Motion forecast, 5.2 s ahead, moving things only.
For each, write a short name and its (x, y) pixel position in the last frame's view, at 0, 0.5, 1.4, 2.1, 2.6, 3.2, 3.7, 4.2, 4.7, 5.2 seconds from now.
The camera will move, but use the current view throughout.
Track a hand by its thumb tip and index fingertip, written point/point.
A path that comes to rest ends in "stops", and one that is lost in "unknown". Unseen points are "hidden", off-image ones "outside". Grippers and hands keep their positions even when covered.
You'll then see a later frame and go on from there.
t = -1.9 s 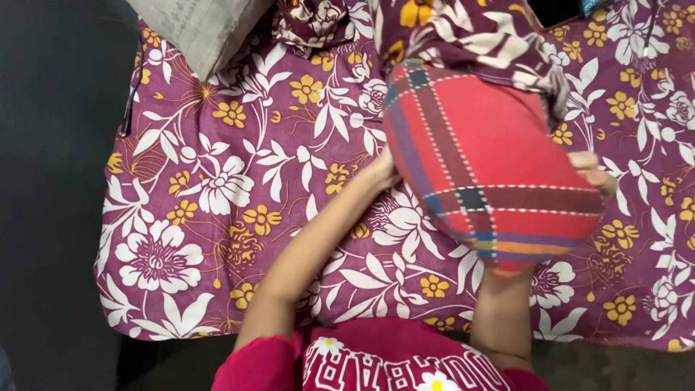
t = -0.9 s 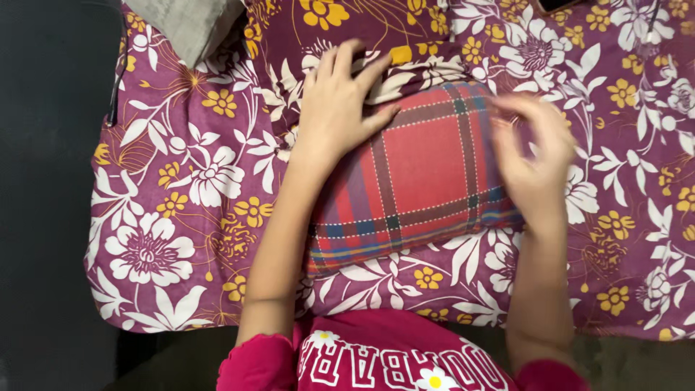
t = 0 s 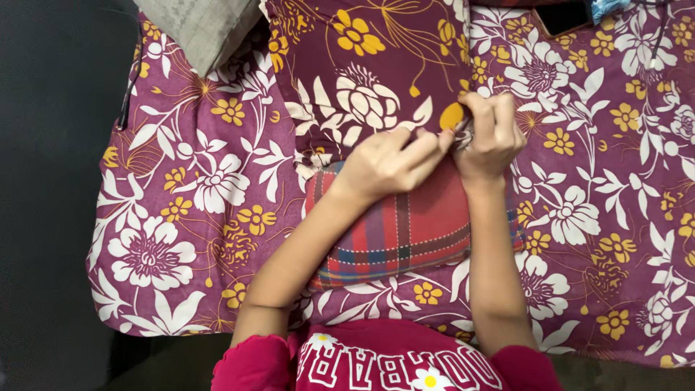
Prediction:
red plaid pillow: (413, 217) (404, 201) (433, 204) (427, 216) (419, 210) (378, 231) (397, 237) (395, 240) (396, 245) (395, 240)
maroon floral pillowcase: (375, 76) (374, 72) (367, 95) (365, 95) (362, 92) (403, 108) (400, 102) (401, 102) (404, 100) (399, 104)
left hand: (425, 135)/(445, 119) (310, 136)/(324, 94) (292, 207)/(290, 166) (442, 129)/(453, 101) (478, 89)/(473, 93) (510, 257)/(508, 252) (381, 75)/(356, 51) (371, 71)/(366, 56) (379, 84)/(369, 77) (326, 75)/(317, 72)
right hand: (464, 103)/(467, 98) (488, 136)/(455, 103) (349, 208)/(352, 183) (468, 191)/(498, 134) (455, 188)/(472, 141) (532, 242)/(512, 215) (434, 87)/(446, 82) (463, 82)/(461, 84) (450, 93)/(451, 95) (484, 89)/(485, 93)

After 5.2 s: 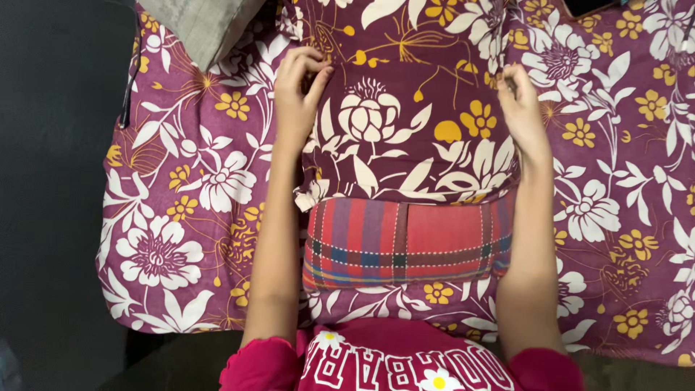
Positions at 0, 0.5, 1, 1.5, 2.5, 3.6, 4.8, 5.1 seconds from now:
red plaid pillow: (404, 239) (405, 237) (407, 238) (407, 241) (406, 248) (404, 242) (405, 244) (423, 277)
maroon floral pillowcase: (407, 98) (408, 94) (409, 94) (409, 100) (419, 100) (411, 100) (403, 105) (417, 117)
left hand: (330, 69)/(321, 66) (321, 63)/(316, 66) (323, 64)/(318, 67) (321, 60)/(319, 62) (371, 68)/(363, 69) (403, 62)/(377, 62) (306, 76)/(311, 78) (344, 42)/(341, 19)
right hand: (498, 79)/(499, 83) (519, 67)/(520, 75) (528, 65)/(526, 73) (517, 69)/(512, 87) (495, 82)/(491, 97) (474, 68)/(470, 72) (514, 74)/(517, 55) (473, 102)/(486, 26)

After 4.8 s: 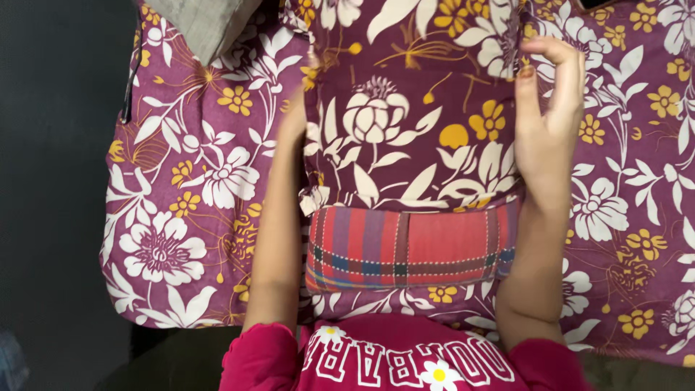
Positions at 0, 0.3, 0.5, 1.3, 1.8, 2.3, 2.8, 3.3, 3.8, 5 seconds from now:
red plaid pillow: (410, 244) (428, 279) (512, 352) (403, 238) (401, 241) (399, 240) (398, 240) (398, 246) (398, 247) (404, 252)
maroon floral pillowcase: (410, 103) (425, 116) (493, 150) (411, 86) (412, 91) (409, 88) (409, 88) (419, 82) (416, 88) (431, 108)
left hand: (311, 73)/(317, 74) (351, 38)/(348, 14) unknown
right hand: (528, 75)/(531, 54) (485, 104)/(500, 24) (566, 63)/outside (449, 55)/(460, 49) (463, 59)/(463, 63) (457, 56)/(458, 53) (464, 49)/(467, 48) (470, 59)/(476, 57) (474, 68)/(477, 69) (497, 95)/(498, 92)

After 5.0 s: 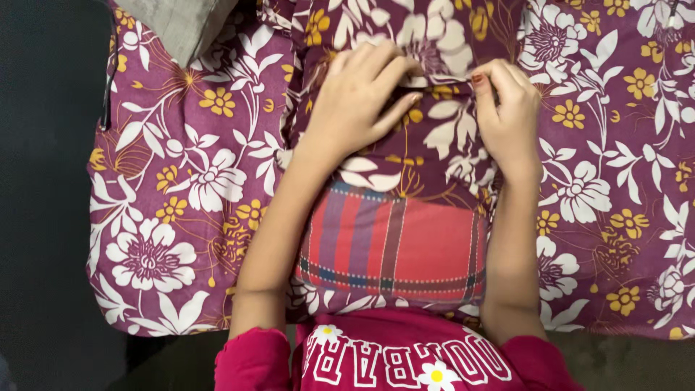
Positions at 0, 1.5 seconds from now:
red plaid pillow: (393, 241) (386, 267)
maroon floral pillowcase: (413, 96) (397, 102)
left hand: (416, 97)/(408, 71) (270, 218)/(284, 171)
right hand: (476, 79)/(478, 76) (498, 240)/(465, 200)

